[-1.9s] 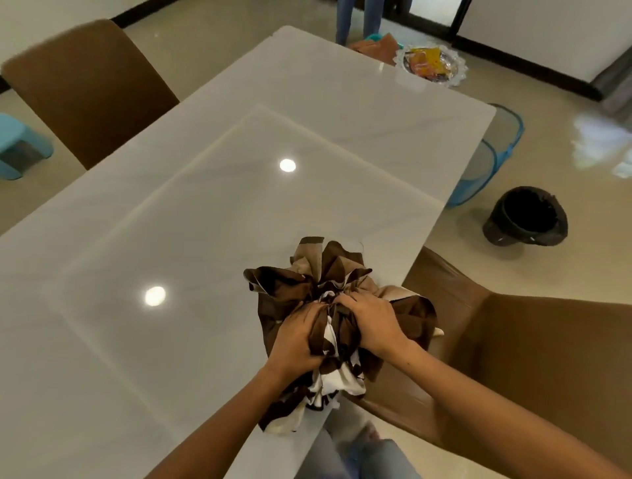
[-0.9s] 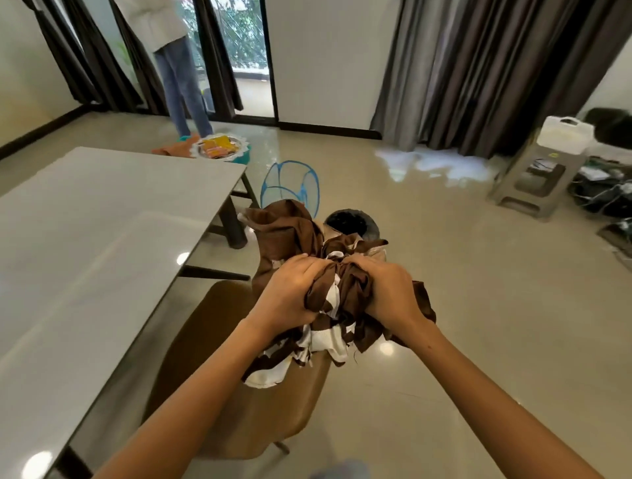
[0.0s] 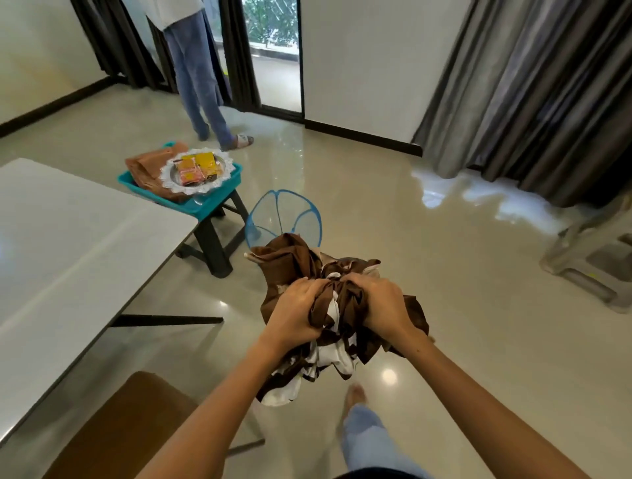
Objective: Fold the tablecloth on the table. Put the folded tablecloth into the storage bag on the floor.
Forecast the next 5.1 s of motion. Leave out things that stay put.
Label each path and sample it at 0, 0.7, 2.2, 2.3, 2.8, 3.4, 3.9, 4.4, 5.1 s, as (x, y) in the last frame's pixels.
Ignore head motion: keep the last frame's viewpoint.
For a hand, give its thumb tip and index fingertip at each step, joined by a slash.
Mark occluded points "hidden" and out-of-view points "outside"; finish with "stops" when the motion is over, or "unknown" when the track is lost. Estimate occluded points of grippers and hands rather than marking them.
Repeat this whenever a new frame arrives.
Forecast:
brown and white patterned tablecloth: (334, 311) (313, 213) (286, 249) (285, 247) (284, 245) (284, 245) (284, 245) (284, 245) hidden
left hand: (328, 317)/(330, 282) (304, 179)/(303, 159) (266, 204)/(268, 198) (265, 202)/(266, 196) (257, 161)/(258, 159) (210, 136)/(206, 133) (136, 136)/(129, 136) (107, 111)/(112, 123) (134, 133)/(137, 145)
right hand: (343, 295)/(339, 285) (311, 166)/(307, 157) (279, 201)/(276, 195) (280, 199)/(278, 198) (272, 160)/(269, 161) (221, 124)/(219, 125) (157, 130)/(156, 129) (133, 127)/(133, 128) (154, 148)/(153, 140)

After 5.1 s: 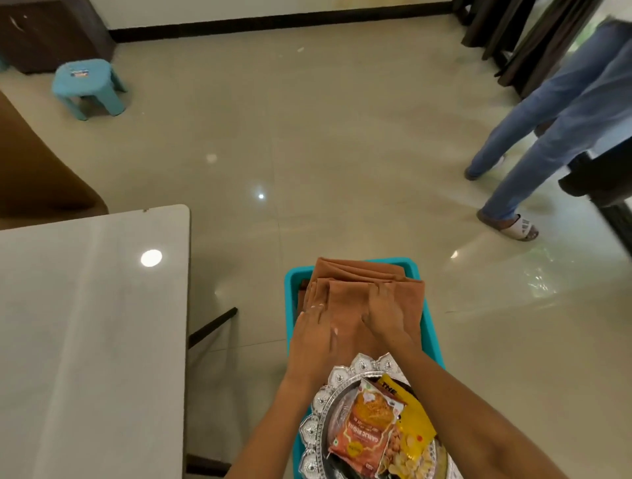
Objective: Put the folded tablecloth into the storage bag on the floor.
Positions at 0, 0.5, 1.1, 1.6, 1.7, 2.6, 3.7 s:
plain orange-brown tablecloth: (355, 311) (354, 313) (352, 316) (351, 317) (355, 316) (370, 324) outside
left hand: (344, 319)/(337, 311) (334, 326)/(333, 314) (328, 343)/(325, 325) (323, 330)/(320, 323) (323, 329)/(312, 309) (348, 315)/(364, 285) unknown
right hand: (366, 302)/(379, 278) (349, 283)/(344, 251) (345, 296)/(336, 275) (346, 290)/(338, 280) (353, 290)/(347, 284) (382, 296)/(364, 291) outside

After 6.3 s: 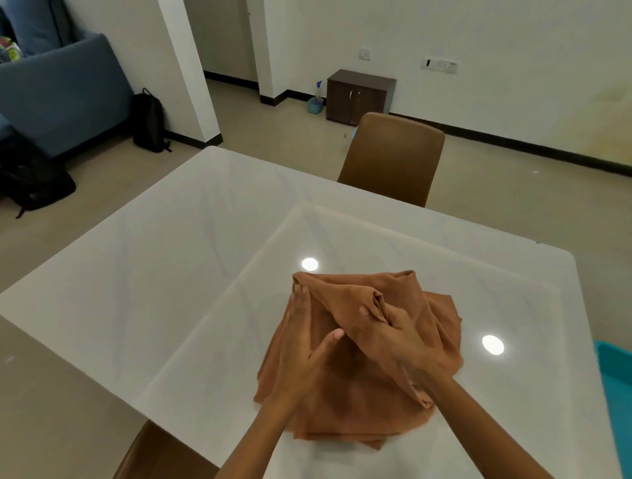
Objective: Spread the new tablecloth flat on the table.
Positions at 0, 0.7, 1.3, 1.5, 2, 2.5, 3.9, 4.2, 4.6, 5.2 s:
plain orange-brown tablecloth: (355, 358) (369, 367) (371, 363) (367, 362) (415, 228) (374, 326) (390, 317) (377, 323) (371, 316) (396, 324)
left hand: (337, 329)/(299, 288) (376, 334)/(377, 328) (336, 349)/(323, 309) (315, 341)/(322, 338) (334, 146)/(345, 124) (357, 381)/(348, 365) (426, 326)/(404, 304) (379, 220)/(367, 224) (385, 279)/(374, 264) (418, 294)/(403, 272)
right hand: (357, 320)/(357, 329) (521, 348)/(485, 330) (401, 333)/(394, 324) (424, 318)/(411, 323) (610, 136)/(565, 114) (417, 406)/(411, 383) (456, 290)/(450, 284) (433, 315)/(430, 313) (408, 303)/(421, 289) (545, 336)/(548, 335)

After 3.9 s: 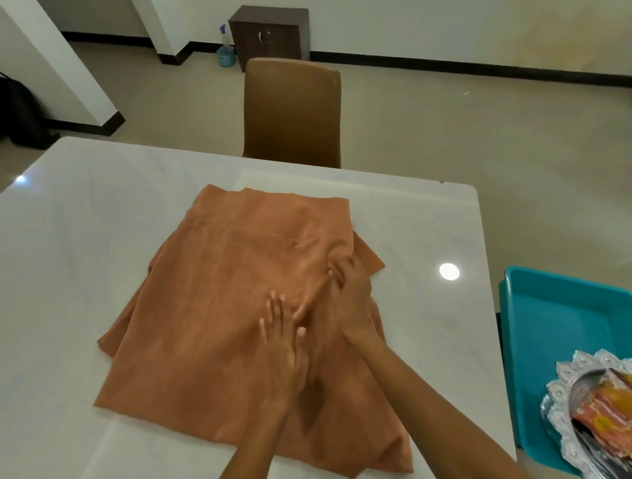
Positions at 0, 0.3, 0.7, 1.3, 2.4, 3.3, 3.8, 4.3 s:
plain orange-brown tablecloth: (259, 321) (253, 327) (250, 318) (284, 318) (273, 328) (240, 328) (280, 337) (280, 320)
left hand: (298, 322)/(281, 298) (253, 199)/(243, 205) (262, 271)/(251, 255) (303, 278)/(291, 254) (350, 425)/(354, 391) (322, 364)/(321, 400) (255, 385)/(244, 356) (146, 347)/(131, 331)
right hand: (333, 270)/(328, 264) (304, 309)/(300, 307) (288, 295)/(309, 270) (436, 294)/(443, 291) (398, 416)/(404, 406) (413, 316)/(411, 316) (327, 389)/(329, 361) (211, 343)/(214, 318)

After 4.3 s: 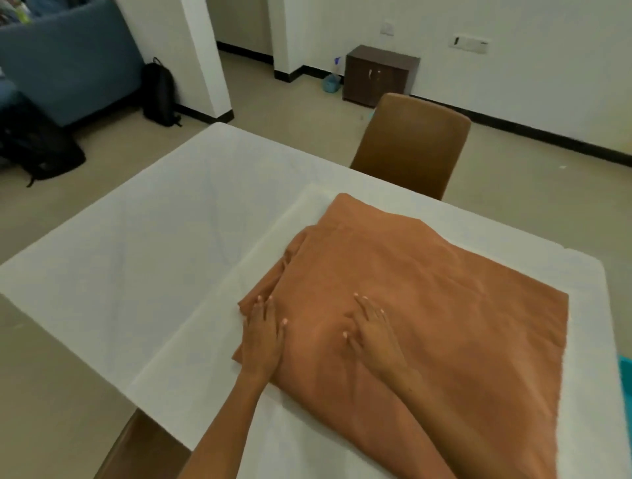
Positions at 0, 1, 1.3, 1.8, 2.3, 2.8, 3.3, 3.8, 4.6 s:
plain orange-brown tablecloth: (415, 331) (400, 318) (369, 306) (326, 280) (306, 255) (325, 265) (332, 278) (345, 301) (392, 305)
left hand: (287, 315)/(270, 297) (311, 306)/(306, 285) (257, 273)/(256, 257) (273, 229)/(262, 213) (256, 203)/(245, 189) (337, 271)/(333, 252) (359, 301)/(346, 284) (403, 379)/(392, 349) (509, 366)/(492, 338)
right hand: (346, 331)/(348, 309) (407, 296)/(407, 272) (394, 314)/(412, 294) (487, 292)/(490, 275) (377, 258)/(390, 244) (380, 248)/(388, 233) (450, 394)/(464, 375) (498, 421)/(515, 396) (553, 323)/(556, 303)

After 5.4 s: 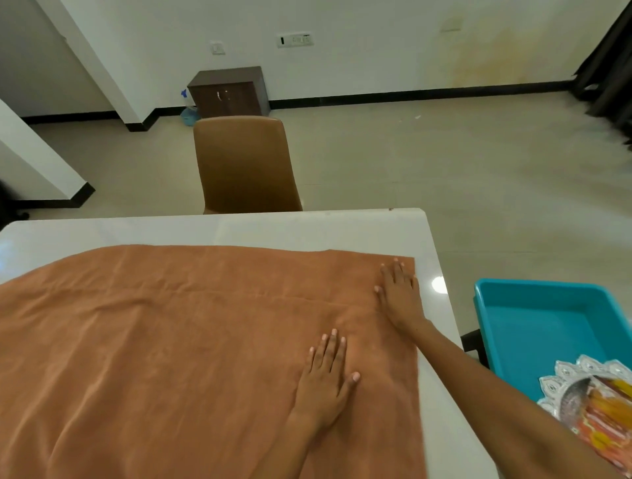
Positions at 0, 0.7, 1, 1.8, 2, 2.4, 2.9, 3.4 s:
plain orange-brown tablecloth: (202, 363) (202, 361) (199, 367) (193, 375) (189, 376) (180, 376) (176, 380) (185, 369)
left hand: (353, 370)/(339, 350) (355, 368)/(334, 333) (316, 346)/(289, 319) (311, 352)/(295, 322) (312, 374)/(293, 341) (274, 398)/(260, 369) (255, 402)/(231, 375) (222, 396)/(194, 397)
right hand: (380, 283)/(388, 263) (363, 288)/(358, 291) (356, 365)/(351, 359) (349, 325)/(341, 328) (342, 334)/(338, 322) (314, 461)/(309, 392) (317, 417)/(317, 411) (318, 324)/(315, 293)

